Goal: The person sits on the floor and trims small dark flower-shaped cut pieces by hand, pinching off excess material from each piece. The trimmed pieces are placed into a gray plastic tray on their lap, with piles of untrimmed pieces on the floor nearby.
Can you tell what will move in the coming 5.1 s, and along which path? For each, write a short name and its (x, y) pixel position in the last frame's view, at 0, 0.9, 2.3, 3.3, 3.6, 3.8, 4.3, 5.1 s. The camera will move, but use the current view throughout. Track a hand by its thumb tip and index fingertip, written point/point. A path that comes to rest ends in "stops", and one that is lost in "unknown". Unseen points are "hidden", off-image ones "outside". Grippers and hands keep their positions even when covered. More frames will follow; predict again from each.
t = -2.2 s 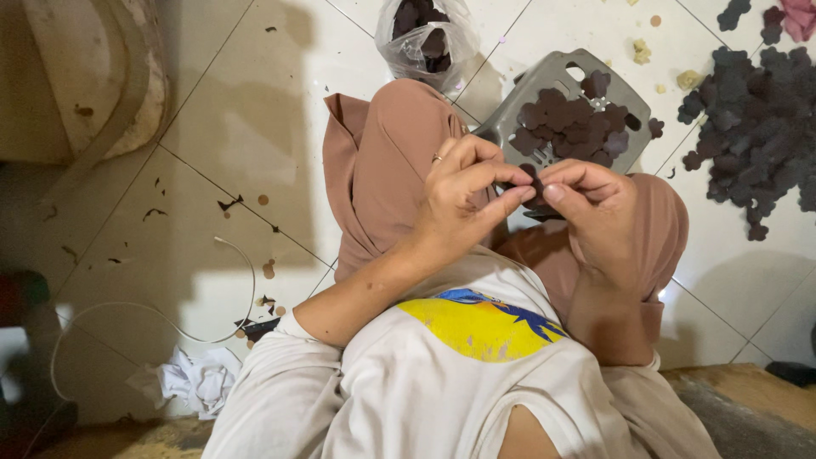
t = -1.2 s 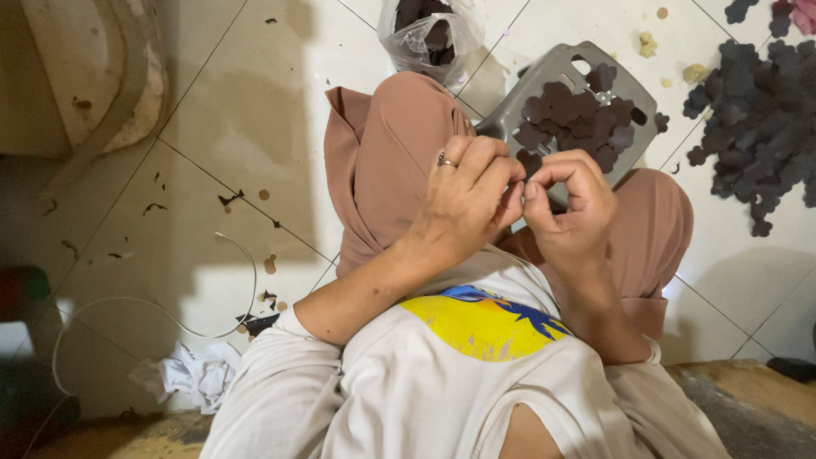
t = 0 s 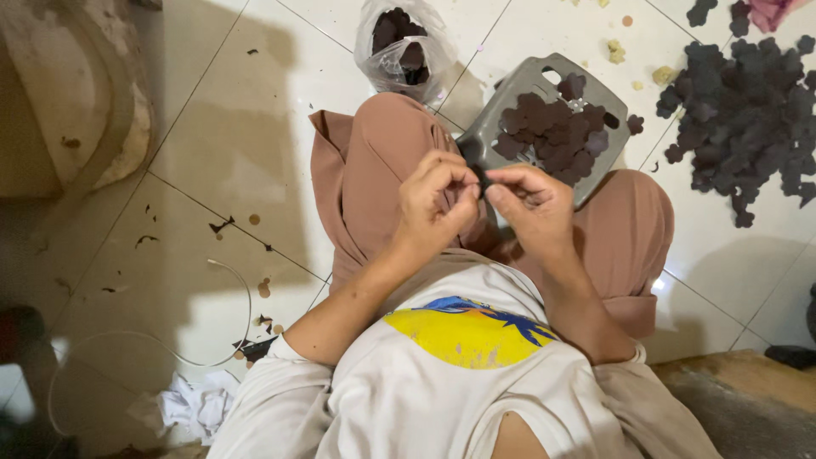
dark flower-shaped cutout: (479, 177) (444, 172) (439, 185) (437, 164) (422, 150) (410, 139) (530, 107) hidden
left hand: (471, 188)/(467, 182) (435, 184)/(435, 179) (432, 177)/(428, 183) (435, 173)/(421, 181) (417, 157)/(404, 166) (403, 145)/(395, 152) (440, 170)/(438, 165) (484, 139)/(493, 125)
right hand: (493, 191)/(490, 176) (450, 191)/(454, 172) (452, 178)/(445, 179) (452, 171)/(446, 168) (475, 147)/(469, 149) (477, 151)/(473, 145) (541, 117)/(546, 104) (505, 135)/(515, 123)

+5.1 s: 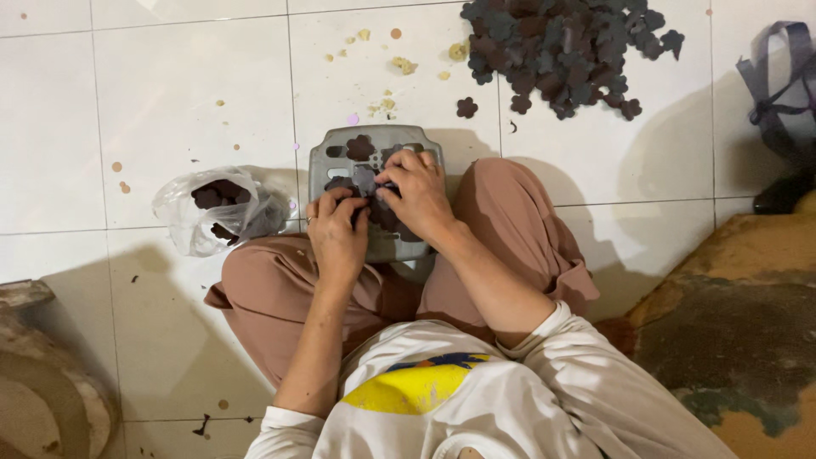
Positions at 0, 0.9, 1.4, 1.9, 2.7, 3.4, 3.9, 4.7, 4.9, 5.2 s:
dark flower-shaped cutout: (361, 204) (345, 190) (354, 204) (387, 197) (390, 195) (395, 193) stops
left hand: (364, 212)/(361, 200) (354, 207)/(332, 191) (361, 213)/(342, 196) (383, 206)/(376, 202) (383, 203)/(379, 202) (388, 200)/(383, 200) (388, 199)/(377, 200) (382, 194)/(387, 199) (380, 193)/(386, 195) (387, 197)/(385, 193)
right hand: (381, 195)/(380, 182) (379, 193)/(384, 189) (370, 206)/(370, 201) (394, 192)/(395, 190) (398, 191)/(401, 188) (407, 192)/(408, 189) (404, 194)/(405, 193) (407, 185)/(408, 179) (404, 183)/(406, 177) (405, 185)/(406, 170)

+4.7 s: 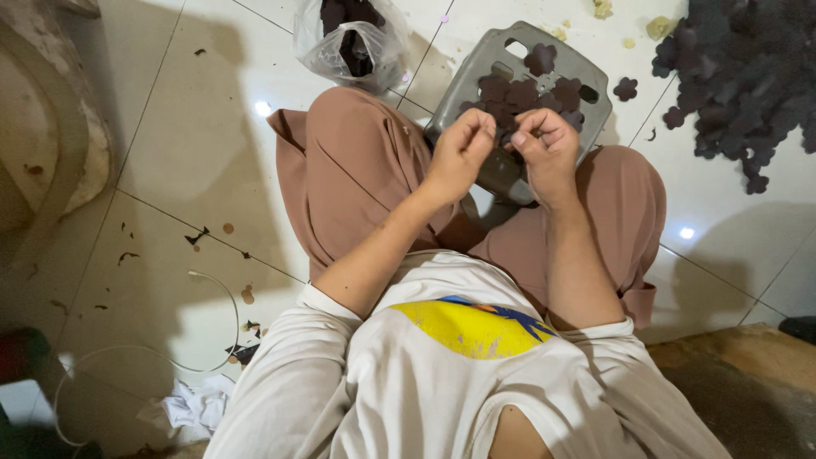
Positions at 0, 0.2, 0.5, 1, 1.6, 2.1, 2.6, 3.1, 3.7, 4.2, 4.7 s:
dark flower-shaped cutout: (505, 131) (503, 132) (503, 136) (498, 143) hidden hidden hidden hidden (562, 123) hidden hidden
dark flower-shaped cutout: hidden hidden hidden hidden hidden hidden hidden hidden hidden (530, 134) (500, 142)
left hand: (493, 127)/(493, 136) (491, 126)/(494, 132) (494, 134)/(492, 129) (482, 139)/(481, 137) (512, 232)/(507, 202) (670, 332)/(674, 304) (457, 179)/(450, 85) (452, 145)/(450, 79) (432, 155)/(437, 96) (456, 160)/(446, 103) (481, 156)/(479, 132)
right hand: (515, 134)/(521, 129) (513, 130)/(521, 126) (514, 133)/(528, 120) (517, 143)/(504, 131) (478, 197)/(472, 183) (443, 165)/(439, 150) (435, 162)/(433, 142) (468, 211)/(459, 200) (543, 134)/(555, 114) (513, 143)/(531, 119) (516, 143)/(521, 130)

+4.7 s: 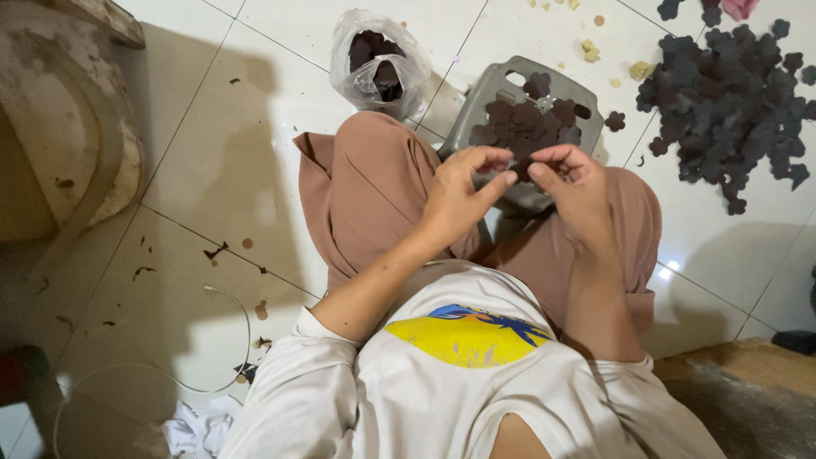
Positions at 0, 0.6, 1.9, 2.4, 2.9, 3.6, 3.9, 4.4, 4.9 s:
dark flower-shaped cutout: (522, 167) (531, 170) (528, 199) (521, 179) (487, 163) hidden hidden hidden hidden
dark flower-shaped cutout: (537, 85) (537, 85) (537, 85) (537, 85) (537, 85) (537, 85) (539, 87) (499, 174) (494, 203)
left hand: (508, 178)/(506, 157) (510, 201)/(524, 184) (515, 200)/(519, 198) (501, 181)/(506, 181) (462, 163)/(471, 165) (486, 187)/(487, 178) (484, 183)/(486, 175) (503, 174)/(499, 159) (509, 197)/(508, 188)
right hand: (534, 168)/(538, 157) (537, 194)/(545, 189) (543, 208)/(541, 202) (544, 177)/(542, 179) (554, 156)/(530, 154) (566, 99)/(549, 87) (535, 91)/(539, 66) (516, 173)/(524, 164) (526, 199)/(536, 188)

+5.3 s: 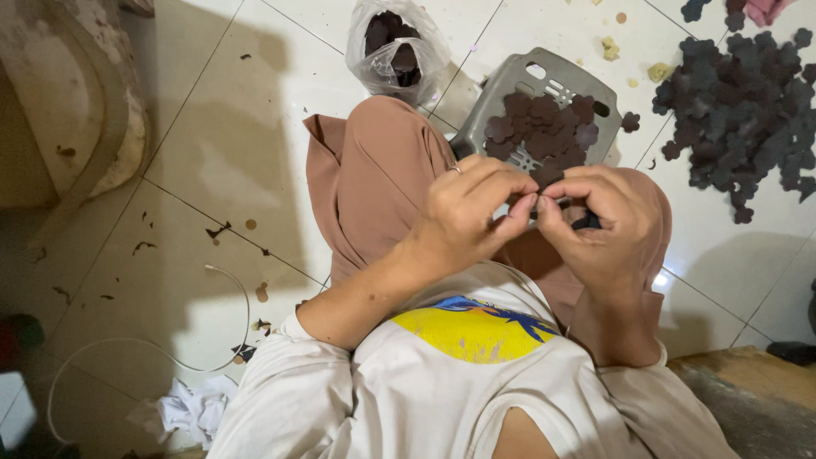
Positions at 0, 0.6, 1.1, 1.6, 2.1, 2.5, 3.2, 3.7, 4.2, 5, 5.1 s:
dark flower-shaped cutout: (546, 177) (546, 189) (580, 146) hidden hidden hidden hidden hidden hidden hidden hidden
dark flower-shaped cutout: hidden hidden hidden hidden hidden (565, 130) (556, 170) (549, 171) (544, 181) (536, 175) (534, 171)
left hand: (532, 198)/(526, 187) (523, 187)/(528, 188) (486, 159)/(496, 157) (498, 179)/(506, 157) (495, 182)/(504, 157) (497, 178)/(506, 159) (529, 192)/(534, 177) (521, 197)/(541, 186) (533, 201)/(526, 188) (527, 199)/(517, 188) (525, 196)/(516, 188)
right hand: (542, 198)/(556, 191) (563, 198)/(561, 185) (584, 162)/(591, 154) (672, 136)/(683, 115) (538, 150)/(551, 118) (567, 133)/(571, 117) (562, 174)/(579, 153) (558, 191)/(562, 180) (550, 201)/(561, 196) (545, 195)/(552, 189) (545, 191)/(550, 185)

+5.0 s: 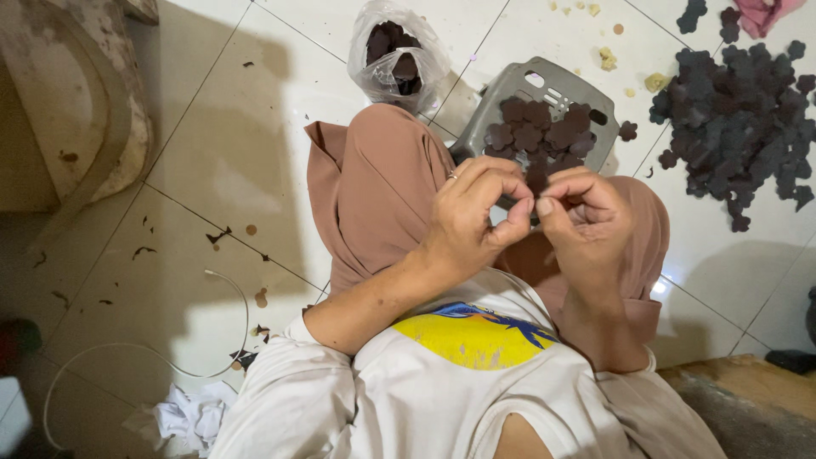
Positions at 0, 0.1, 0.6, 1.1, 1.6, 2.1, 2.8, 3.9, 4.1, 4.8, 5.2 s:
dark flower-shaped cutout: (535, 181) (533, 177) (535, 181) (536, 189) (530, 201) (528, 199) (537, 195) (525, 187) (538, 193) hidden hidden
left hand: (526, 205)/(517, 194) (525, 202)/(516, 194) (526, 205)/(518, 192) (528, 200)/(517, 185) (519, 200)/(517, 197) (514, 217)/(510, 211) (521, 218)/(515, 205) (512, 198)/(514, 188) (494, 188)/(494, 180) (480, 184)/(487, 167) (489, 188)/(496, 172)
right hand: (544, 201)/(551, 195) (544, 198)/(549, 192) (537, 202)/(546, 196) (541, 200)/(546, 194) (535, 203)/(542, 197) (530, 214)/(535, 211) (536, 213)/(540, 205) (527, 202)/(525, 182) (552, 186)/(549, 174) (714, 129)/(754, 95) (556, 144)/(573, 120)

